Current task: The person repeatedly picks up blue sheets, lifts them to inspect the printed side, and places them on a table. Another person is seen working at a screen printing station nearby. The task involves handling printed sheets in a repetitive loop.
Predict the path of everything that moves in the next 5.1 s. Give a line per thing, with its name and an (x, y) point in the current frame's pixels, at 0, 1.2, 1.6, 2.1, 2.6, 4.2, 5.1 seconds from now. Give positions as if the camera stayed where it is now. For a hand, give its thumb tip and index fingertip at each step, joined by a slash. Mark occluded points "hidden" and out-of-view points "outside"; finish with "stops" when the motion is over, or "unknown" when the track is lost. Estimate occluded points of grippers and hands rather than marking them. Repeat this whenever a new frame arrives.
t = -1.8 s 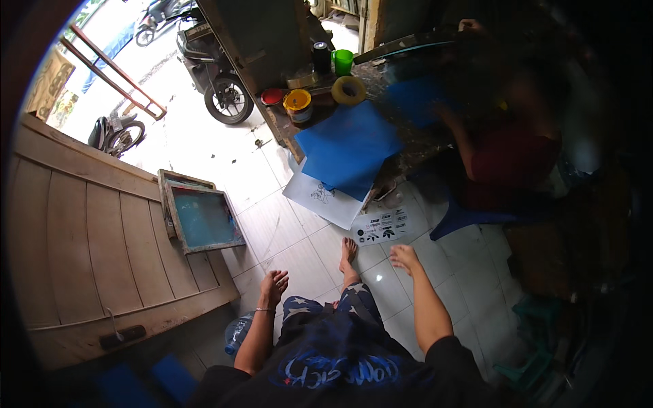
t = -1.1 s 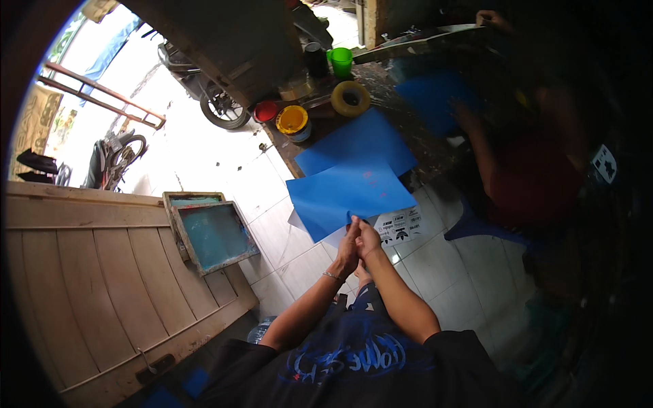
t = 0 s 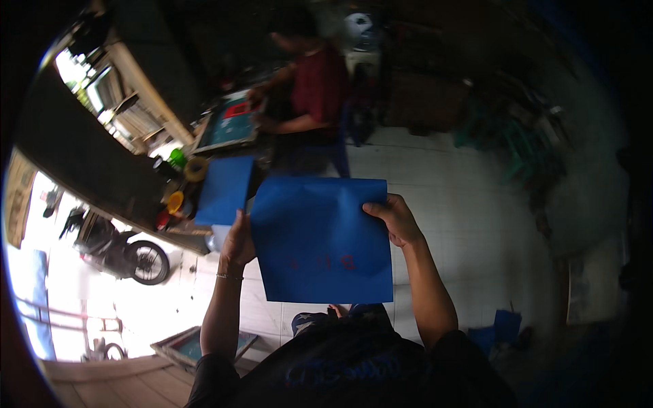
blue sheet with red print: (225, 190) (225, 190) (225, 190) (225, 190) (225, 190) (262, 215) (400, 264)
left hand: (253, 208)/(267, 208) (527, 256)/(529, 261) (535, 271)/(536, 276) (483, 248)/(489, 250) (313, 298)/(317, 294) (267, 207)/(273, 207) (365, 236)/(368, 235)

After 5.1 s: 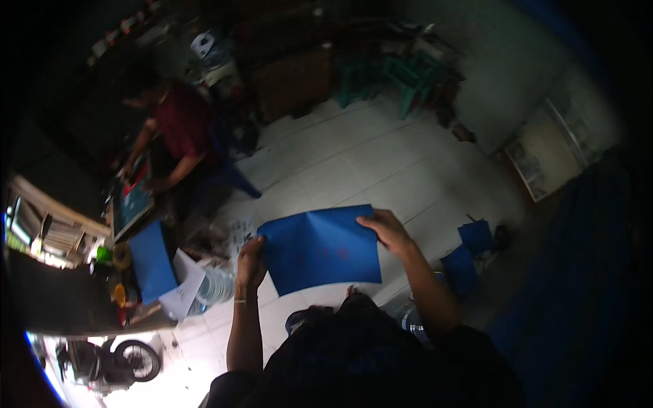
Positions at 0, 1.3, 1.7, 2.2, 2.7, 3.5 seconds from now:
left hand: (263, 248)/(268, 244) (501, 208)/(502, 214) (513, 223)/(514, 229) (505, 238)/(505, 242) (432, 231)/(435, 231) (279, 367)/(278, 360)

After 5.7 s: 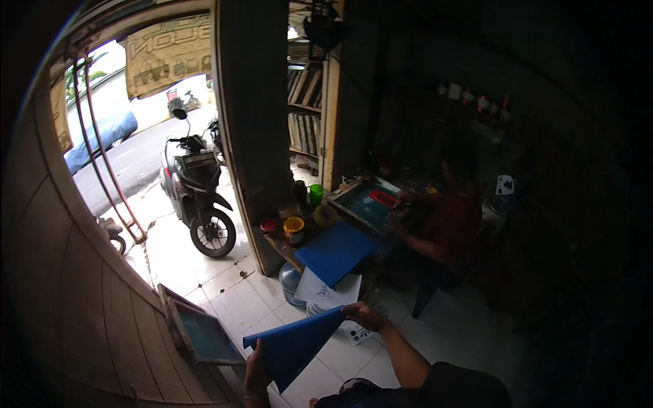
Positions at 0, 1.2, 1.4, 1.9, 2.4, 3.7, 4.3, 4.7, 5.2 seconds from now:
blue sheet with red print: (293, 344) (611, 233) hidden hidden hidden (612, 124) hidden hidden hidden
blue sheet with red print: (335, 251) (335, 251) (335, 251) (335, 251) (335, 251) (335, 251) (335, 251) (328, 278) (330, 280)
left hand: (265, 344)/(272, 337) (513, 298)/(515, 303) (522, 285)/(523, 290) (531, 264)/(532, 271) (514, 270)/(515, 272) (483, 292)/(484, 294) (391, 383)/(390, 381) (391, 389)/(392, 390) (376, 317)/(377, 320)
right hand: (342, 312)/(338, 315) (622, 211)/(624, 214) unknown

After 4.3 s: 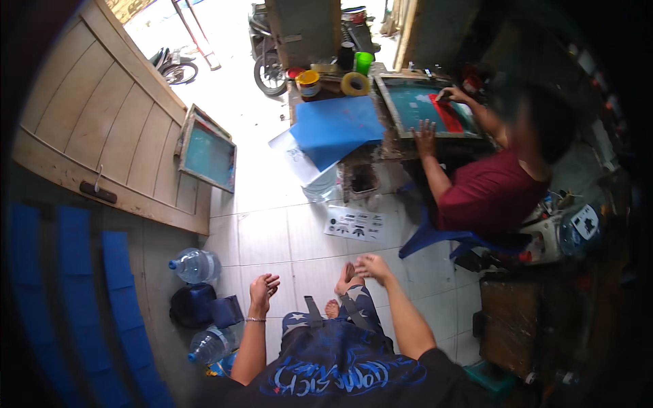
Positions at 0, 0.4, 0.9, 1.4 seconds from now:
blue sheet with red print: (329, 143) (327, 136) (327, 133) (323, 182)
left hand: (266, 276)/(272, 275) (263, 282)/(267, 285) (308, 205)/(312, 210) (322, 191)/(326, 195)
right hand: (360, 259)/(358, 259) (353, 155)/(353, 158) (344, 153)/(345, 158) (310, 226)/(306, 229)

